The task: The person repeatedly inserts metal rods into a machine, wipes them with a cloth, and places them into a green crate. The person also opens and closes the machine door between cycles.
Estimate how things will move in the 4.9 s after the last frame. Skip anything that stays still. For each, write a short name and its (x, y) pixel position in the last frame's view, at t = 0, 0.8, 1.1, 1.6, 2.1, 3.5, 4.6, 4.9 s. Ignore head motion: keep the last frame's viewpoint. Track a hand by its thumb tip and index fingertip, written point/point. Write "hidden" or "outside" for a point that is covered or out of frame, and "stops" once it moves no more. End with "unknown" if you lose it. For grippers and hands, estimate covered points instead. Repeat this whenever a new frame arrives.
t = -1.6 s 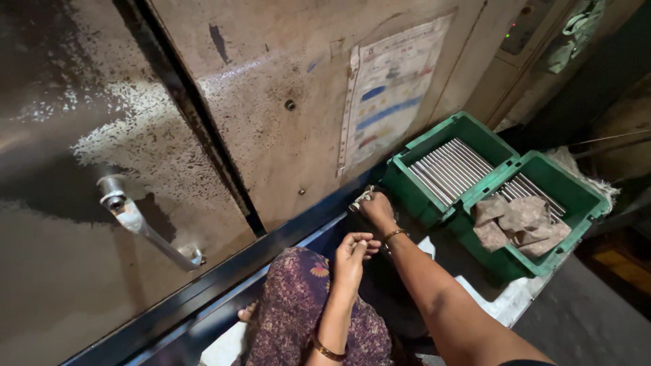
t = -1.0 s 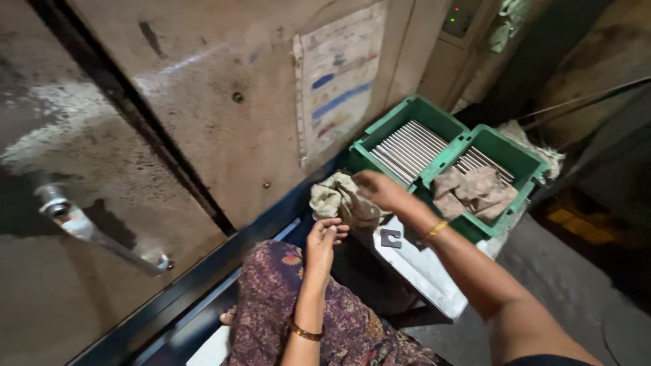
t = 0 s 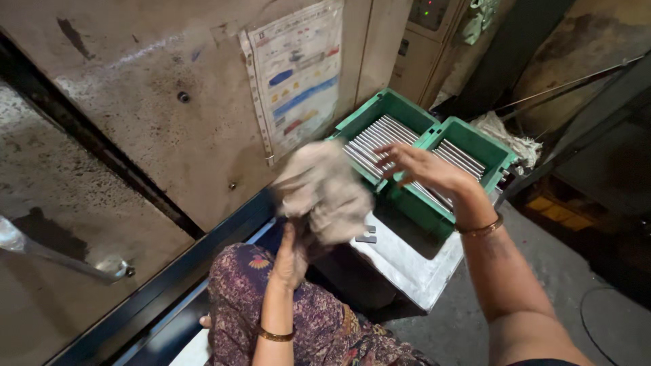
pinkish-brown wiping cloth: (323, 191) (283, 225) (282, 235) (253, 266) (146, 361) outside (239, 342) (210, 335)
steel rod: hidden hidden (431, 183) (314, 176) (147, 355) (136, 349) (265, 234) (317, 208)
left hand: (289, 225)/(303, 213) (280, 232)/(291, 224) (278, 239)/(291, 229) (243, 258)/(258, 241) (139, 364)/(136, 346) (175, 363)/(178, 346) (248, 316)/(223, 301) (254, 304)/(209, 286)
right hand: (399, 155)/(381, 157) (432, 203)/(436, 201) (435, 197)/(438, 196) (349, 182)/(346, 184) (197, 350)/(183, 326) (197, 288)/(182, 268) (269, 195)/(252, 214) (265, 331)/(230, 280)

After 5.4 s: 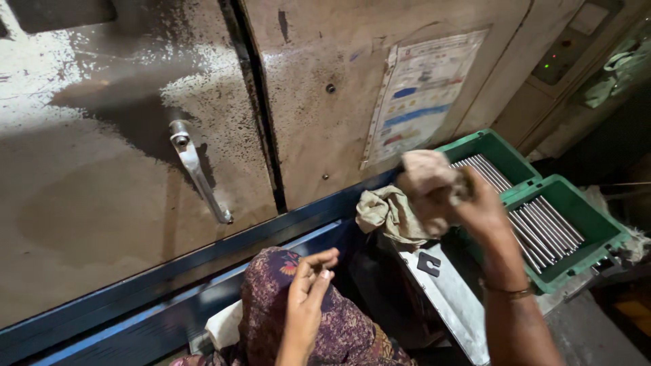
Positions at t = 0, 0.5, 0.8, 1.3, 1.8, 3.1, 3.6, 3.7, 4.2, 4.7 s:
pinkish-brown wiping cloth: (430, 186) (496, 241) (489, 247) (489, 247) (489, 247) hidden hidden hidden hidden hidden
steel rod: (466, 213) (523, 205) (389, 225) (292, 263) (265, 272) (275, 136) (277, 137) (280, 136) (304, 152) (314, 145)
sliding machine door with grid window and handle: (102, 147) (102, 147) (102, 147) (102, 147) (102, 147) outside outside stops
left hand: (328, 272)/(332, 256) (342, 279)/(350, 274) (341, 286)/(336, 260) (313, 310)/(311, 277) (298, 302)/(300, 289) (228, 211)/(188, 188) stops
right hand: (451, 196)/(452, 172) (507, 206)/(534, 186) (400, 204)/(391, 182) (287, 226)/(268, 211) (267, 266)/(246, 264) (257, 132)/(268, 106) (257, 129)/(268, 102) (260, 128)/(270, 103) (312, 143)/(283, 128) (311, 116)/(289, 114)

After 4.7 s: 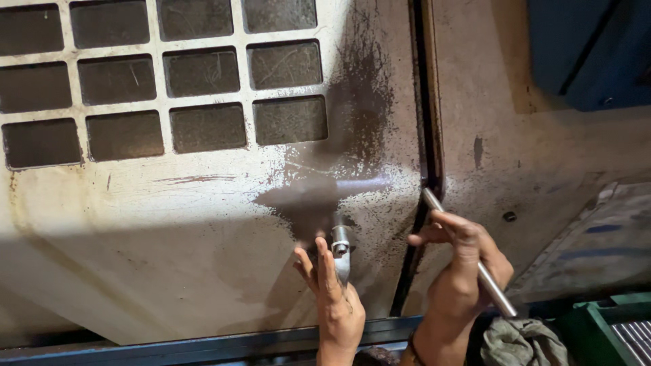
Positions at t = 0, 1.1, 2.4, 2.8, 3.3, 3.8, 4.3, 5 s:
steel rod: (468, 253) (465, 249) (466, 239) (465, 240) (465, 241) (438, 243) (411, 238) (447, 245)
left hand: (345, 281)/(325, 250) (346, 284)/(328, 251) (331, 283)/(315, 255) (330, 284)/(315, 255) (331, 284)/(315, 256) (341, 281)/(322, 253) (343, 282)/(324, 258) (337, 287)/(319, 259)
right hand: (473, 224)/(442, 211) (467, 221)/(443, 216) (459, 213)/(435, 213) (460, 213)/(435, 212) (461, 217)/(436, 213) (417, 217)/(419, 208) (374, 224)/(391, 213) (450, 248)/(421, 217)

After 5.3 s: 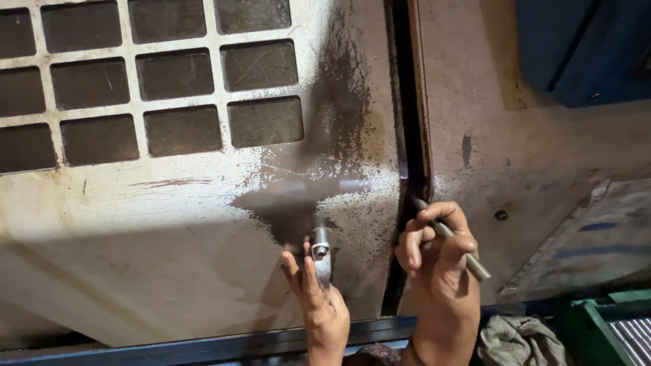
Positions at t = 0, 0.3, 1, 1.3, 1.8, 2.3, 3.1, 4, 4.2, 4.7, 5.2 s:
steel rod: (450, 238) (453, 234) (430, 239) (401, 236) (407, 240) (448, 236) (444, 235) (417, 241) (439, 243) (449, 232) (451, 229)
right hand: (471, 246)/(422, 220) (484, 238)/(430, 217) (425, 233)/(409, 212) (365, 225)/(379, 214) (380, 228)/(385, 213) (477, 239)/(427, 219) (461, 234)/(416, 216) (397, 229)/(392, 215) (438, 236)/(409, 217) (479, 232)/(428, 212) (482, 226)/(439, 210)

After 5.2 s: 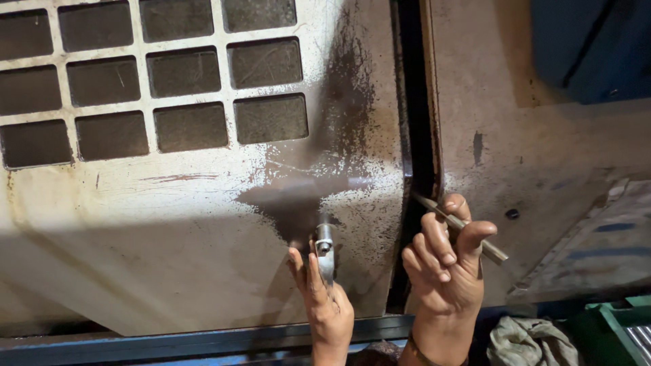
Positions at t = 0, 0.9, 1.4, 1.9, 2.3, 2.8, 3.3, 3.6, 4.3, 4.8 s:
steel rod: (460, 228) (409, 233) (426, 232) (455, 230) (455, 227) (410, 234) (444, 238) (451, 238) (510, 270) (479, 250)
sliding machine door with grid window and handle: (192, 177) (206, 175) (202, 176) (196, 177) (198, 176) (198, 176) (198, 177) (204, 175) (216, 171) (214, 171)
left hand: (330, 283)/(309, 256) (343, 284)/(323, 255) (340, 286)/(318, 255) (333, 281)/(313, 255) (332, 279)/(312, 254) (336, 287)/(315, 256) (337, 284)/(316, 256) (340, 282)/(321, 253) stops
right hand: (493, 225)/(448, 208) (379, 219)/(398, 204) (418, 228)/(407, 205) (476, 229)/(442, 212) (475, 226)/(435, 211) (386, 227)/(386, 218) (434, 233)/(420, 199) (433, 222)/(423, 208) (544, 286)/(480, 248) (507, 254)/(450, 231)

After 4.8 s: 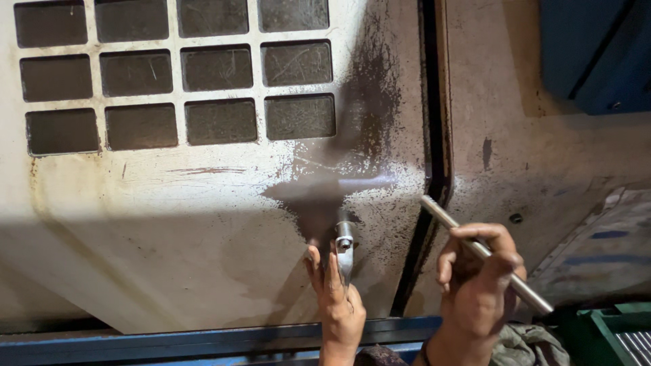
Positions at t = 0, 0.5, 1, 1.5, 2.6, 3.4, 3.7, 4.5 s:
steel rod: (485, 254) (473, 250) (472, 251) (480, 257) (443, 245) (445, 241) (450, 230) (488, 217)
sliding machine door with grid window and handle: (220, 170) (215, 171) (213, 172) (211, 171) (208, 172) (210, 170) (214, 166) (161, 168)
left hand: (346, 284)/(329, 254) (341, 282)/(326, 254) (339, 283)/(325, 255) (339, 282)/(323, 255) (335, 281)/(322, 256) (334, 280)/(324, 255) (335, 275)/(323, 248) (290, 277)/(273, 255)
right hand: (514, 258)/(455, 235) (471, 235)/(464, 218) (465, 238)/(465, 215) (468, 244)/(466, 227) (423, 223)/(443, 219) (424, 219)/(439, 217) (434, 211)/(442, 209) (508, 203)/(482, 204)

